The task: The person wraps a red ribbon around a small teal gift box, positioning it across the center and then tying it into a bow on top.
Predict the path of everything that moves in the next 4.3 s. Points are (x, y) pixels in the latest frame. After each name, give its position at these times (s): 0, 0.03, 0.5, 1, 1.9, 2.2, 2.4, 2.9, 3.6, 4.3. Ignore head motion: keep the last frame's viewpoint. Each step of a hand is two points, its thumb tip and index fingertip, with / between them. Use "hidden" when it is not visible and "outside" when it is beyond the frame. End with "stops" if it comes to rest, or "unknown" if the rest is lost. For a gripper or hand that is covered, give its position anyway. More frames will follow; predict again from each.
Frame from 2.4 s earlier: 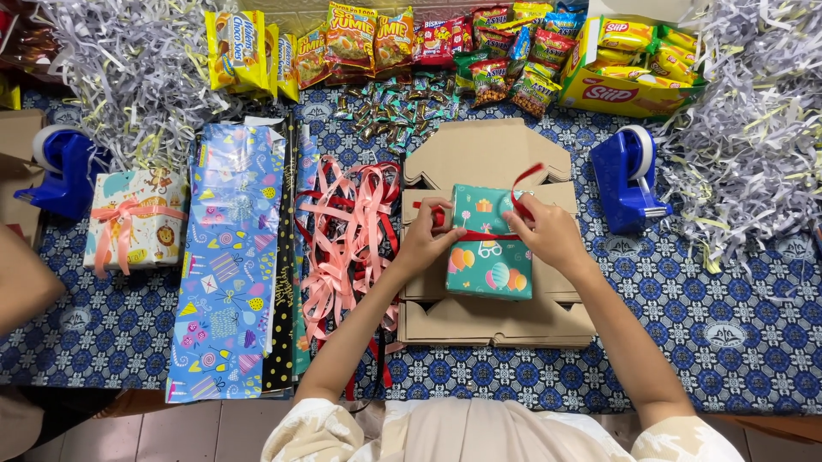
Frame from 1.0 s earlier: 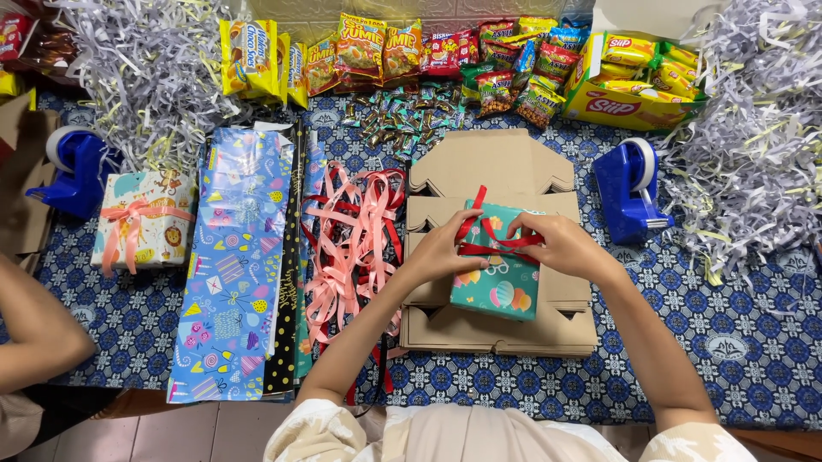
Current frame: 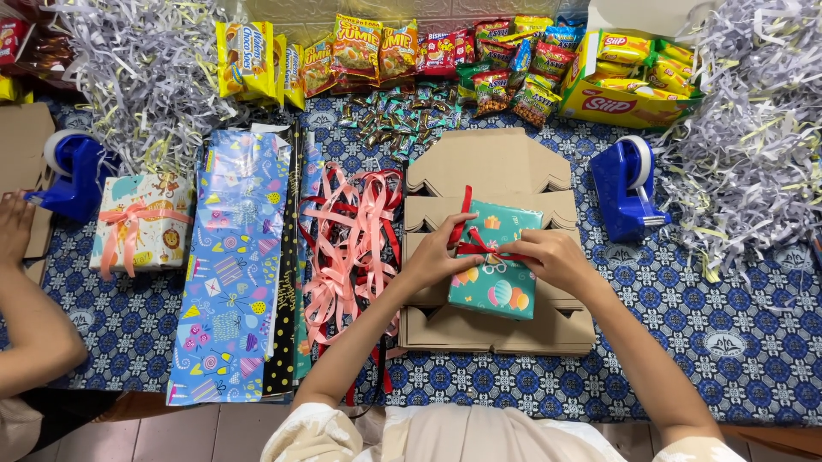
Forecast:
red ribbon: (488, 249) (488, 248) (481, 257) (484, 257) (491, 260) (503, 263) stops
left hand: (484, 266)/(477, 216) (483, 265)/(476, 216) (421, 266)/(447, 245) (461, 260)/(450, 248) (475, 276)/(474, 272) (504, 286)/(498, 282) (500, 271)/(493, 267) (498, 269)/(495, 261) (496, 248)/(494, 248) (500, 259)/(505, 249)

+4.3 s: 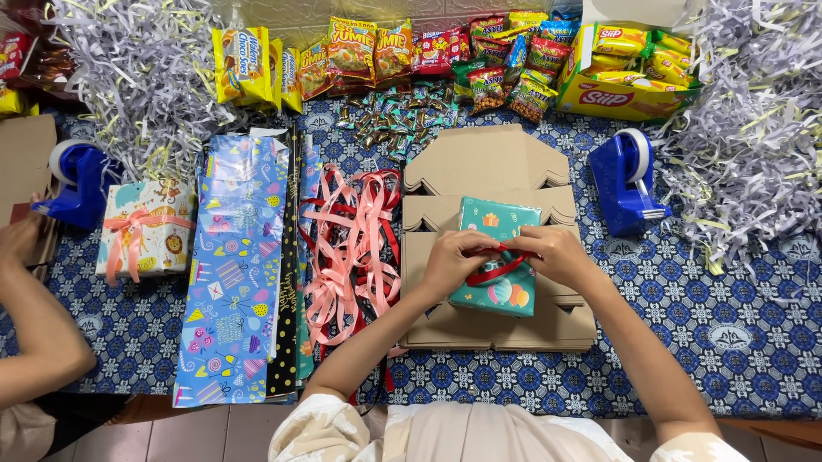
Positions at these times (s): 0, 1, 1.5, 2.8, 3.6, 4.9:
left hand: (498, 256)/(503, 246) (490, 252)/(500, 240) (491, 254)/(501, 242) (491, 252)/(500, 242) (491, 252)/(490, 235) (492, 248)/(489, 233)
right hand: (525, 249)/(505, 245) (514, 246)/(506, 238) (529, 328)/(508, 324) (520, 279)/(539, 269) (492, 272)/(495, 269) (509, 247)/(505, 246)

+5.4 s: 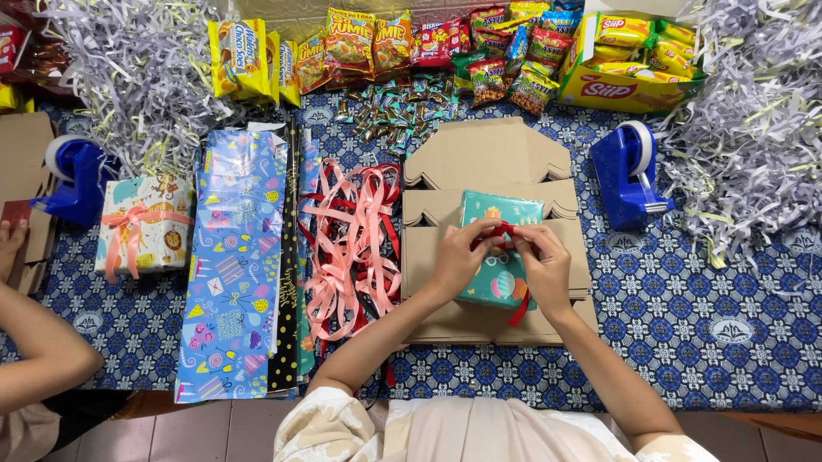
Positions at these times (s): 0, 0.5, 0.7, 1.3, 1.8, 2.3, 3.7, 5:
left hand: (503, 239)/(503, 224) (495, 237)/(504, 226) (489, 237)/(502, 223) (484, 242)/(503, 228) (494, 238)/(504, 227) (492, 234)/(492, 217) (500, 255)/(500, 225) (499, 252)/(500, 240)

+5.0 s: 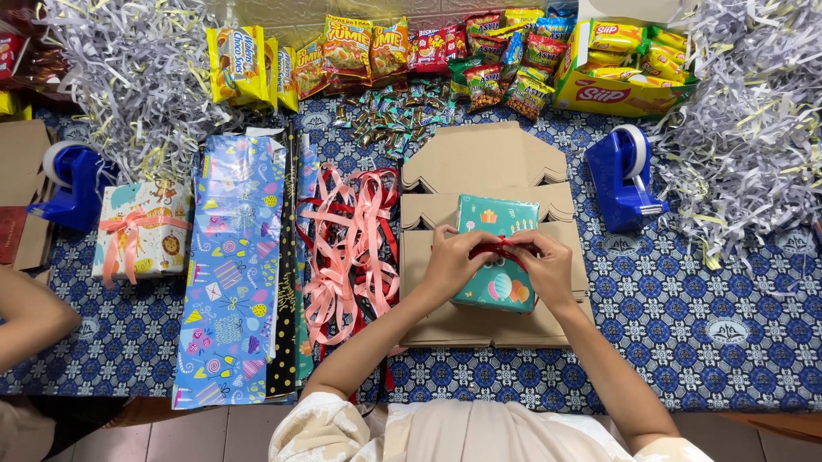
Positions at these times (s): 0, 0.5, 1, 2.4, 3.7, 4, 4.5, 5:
left hand: (496, 254)/(497, 243) (492, 240)/(496, 241) (488, 264)/(489, 249) (462, 232)/(455, 232) (455, 241)/(456, 230) (470, 255)/(466, 238) (474, 252)/(475, 241) (476, 261)/(482, 244)
right hand: (503, 245)/(505, 244) (501, 240)/(501, 238) (496, 244)/(498, 238) (519, 246)/(523, 247) (550, 225)/(548, 209) (528, 212)/(528, 193) (510, 226)/(517, 223) (489, 264)/(479, 263)

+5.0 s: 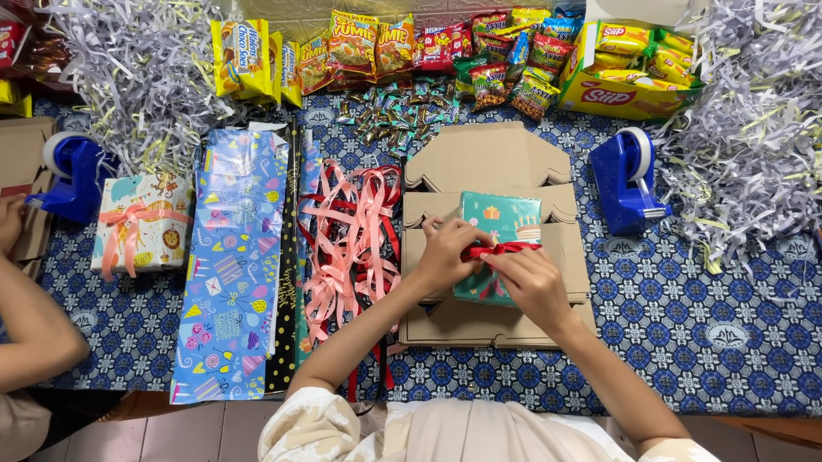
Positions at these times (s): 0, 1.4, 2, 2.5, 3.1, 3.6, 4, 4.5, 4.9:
red ribbon: (495, 249) (500, 247) (507, 235) stops
left hand: (481, 260)/(488, 243) (517, 227)/(517, 221) (518, 203)/(521, 199) (515, 198)/(519, 197) (516, 199)/(519, 196) (510, 197)/(512, 193) (509, 198)/(512, 193) (509, 199)/(511, 194) (515, 205)/(515, 195)
right hand: (496, 263)/(486, 262) (492, 299)/(491, 289) (499, 300)/(497, 284) (494, 263)/(517, 238) (507, 253)/(513, 257) (511, 257)/(515, 261) (508, 262)/(513, 263) (492, 292)/(524, 308) (573, 241)/(562, 235)

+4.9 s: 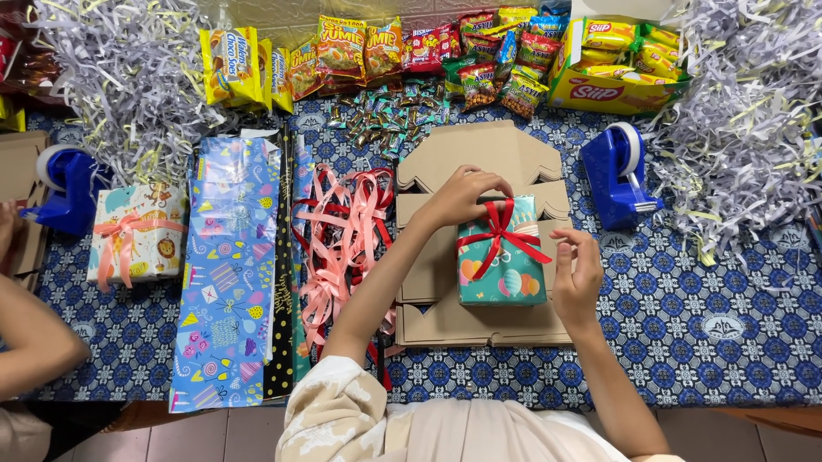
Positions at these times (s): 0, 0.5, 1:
right hand: (566, 242)/(554, 236) (502, 237)/(502, 215) (489, 250)/(492, 231)

